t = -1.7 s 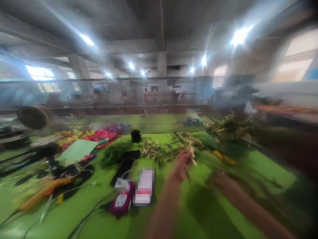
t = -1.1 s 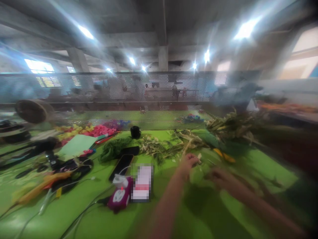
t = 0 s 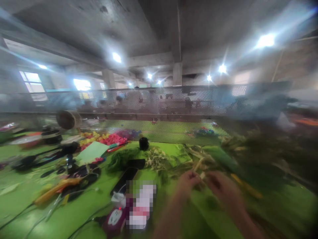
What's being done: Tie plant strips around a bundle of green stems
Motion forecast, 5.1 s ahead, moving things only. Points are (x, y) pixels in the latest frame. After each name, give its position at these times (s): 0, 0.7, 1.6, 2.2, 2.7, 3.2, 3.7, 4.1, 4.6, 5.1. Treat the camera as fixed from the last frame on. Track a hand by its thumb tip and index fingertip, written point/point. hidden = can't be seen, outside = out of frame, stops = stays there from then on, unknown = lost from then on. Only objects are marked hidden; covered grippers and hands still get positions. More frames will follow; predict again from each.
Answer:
small bundle of green stems with plant strips: (200, 177) (205, 182) (206, 181) (201, 179) (200, 183) (204, 182) (204, 189) (205, 183) (202, 184) (203, 185)
left hand: (202, 178)/(199, 180) (209, 182)/(204, 185) (208, 181)/(203, 184) (202, 179)/(199, 182) (199, 185)/(199, 184) (206, 182)/(201, 183) (203, 194)/(206, 194) (207, 186)/(203, 183) (200, 185)/(200, 183) (201, 184)/(198, 183)
right hand: (209, 180)/(206, 177) (212, 185)/(210, 185) (212, 181)/(211, 184) (211, 185)/(210, 186) (211, 187)/(211, 192) (211, 187)/(210, 191) (210, 188)/(209, 193) (210, 186)/(208, 189) (208, 191)/(207, 196) (207, 195)/(204, 198)

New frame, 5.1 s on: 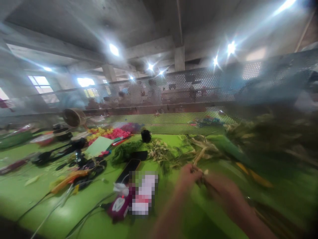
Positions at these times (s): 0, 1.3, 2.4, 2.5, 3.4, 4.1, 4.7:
small bundle of green stems with plant strips: (203, 175) (203, 170) (204, 171) (203, 171) (206, 173) (210, 185) (203, 177)
left hand: (202, 174)/(199, 173) (203, 171)/(200, 172) (205, 174)/(200, 173) (203, 172)/(199, 173) (207, 176)/(203, 175) (209, 191)/(209, 188) (203, 179)/(203, 178)
right hand: (207, 184)/(204, 187) (209, 177)/(205, 177) (209, 177)/(208, 179) (207, 180)/(205, 180) (211, 175)/(210, 178) (210, 179)/(212, 184) (208, 180)/(207, 185)

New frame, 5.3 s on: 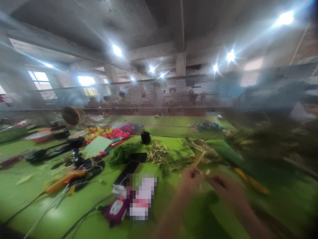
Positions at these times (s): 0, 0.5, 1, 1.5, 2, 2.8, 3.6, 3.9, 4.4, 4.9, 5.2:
small bundle of green stems with plant strips: (204, 176) (207, 176) (210, 175) (209, 175) (206, 183) (202, 180) (205, 180) (203, 180) (205, 181) stops
right hand: (209, 180)/(208, 182) (212, 180)/(207, 179) (214, 176)/(212, 179) (210, 176)/(208, 182) (211, 181)/(212, 187) (214, 180)/(210, 178) (213, 180)/(210, 181) (209, 184)/(210, 188) (210, 185)/(206, 184) (208, 184)/(205, 184) (210, 182)/(207, 179)

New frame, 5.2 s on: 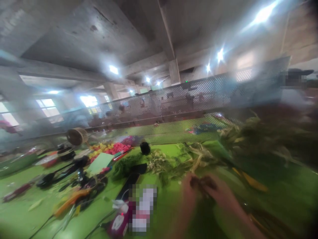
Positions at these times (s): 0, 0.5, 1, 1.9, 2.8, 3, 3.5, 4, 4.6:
small bundle of green stems with plant strips: (200, 185) (203, 186) (201, 185) (200, 191) (197, 191) (196, 190) (190, 190) (194, 189) (193, 191)
left hand: (198, 181)/(199, 182) (202, 183)/(201, 184) (199, 188)/(200, 184) (194, 191)/(197, 187) (192, 188)/(193, 186) (191, 188)/(190, 186) (189, 183)/(187, 185) stops
right hand: (204, 185)/(201, 183) (207, 187)/(200, 185) (205, 186)/(203, 186) (203, 188)/(202, 189) (202, 190)/(199, 192) (203, 191)/(200, 193) (203, 189)/(204, 193) (203, 185)/(204, 189) (201, 185)/(203, 191)

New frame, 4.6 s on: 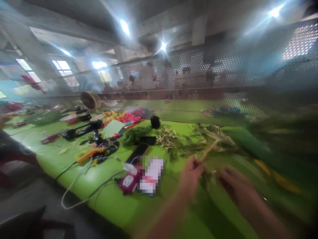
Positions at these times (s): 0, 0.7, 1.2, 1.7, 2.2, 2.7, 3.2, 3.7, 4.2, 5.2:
left hand: (206, 165)/(201, 167) (211, 172)/(208, 169) (216, 174)/(215, 173) (213, 169)/(210, 168) (211, 168)/(207, 167) (212, 172)/(212, 170) (214, 172)/(211, 169) (209, 173)/(206, 166) (211, 173)/(209, 169) (212, 177)/(206, 170)
right hand: (220, 170)/(220, 176) (220, 168)/(221, 175) (218, 170)/(216, 173) (219, 171)/(220, 172) (229, 170)/(227, 163) (215, 170)/(212, 170) (215, 173)/(211, 172) (217, 171)/(217, 175) (216, 171)/(215, 172) (216, 173)/(214, 174)

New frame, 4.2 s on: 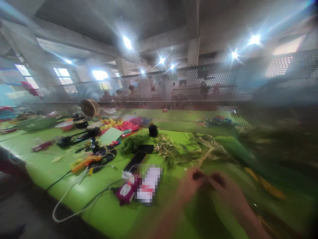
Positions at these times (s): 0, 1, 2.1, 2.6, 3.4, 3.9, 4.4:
small bundle of green stems with plant strips: (206, 178) (205, 180) (204, 181) (205, 179) (205, 178) (205, 179) (199, 174)
left hand: (205, 180)/(204, 177) (206, 184)/(202, 177) (205, 187)/(202, 180) (203, 183)/(204, 178) (203, 180)/(205, 177) (203, 181)/(205, 177) (195, 176)/(195, 178)
right hand: (209, 178)/(209, 180) (210, 180)/(208, 182) (207, 183)/(206, 185) (208, 182)/(206, 182) (209, 180)/(207, 181) (209, 179)/(209, 181) (216, 176)/(217, 180)

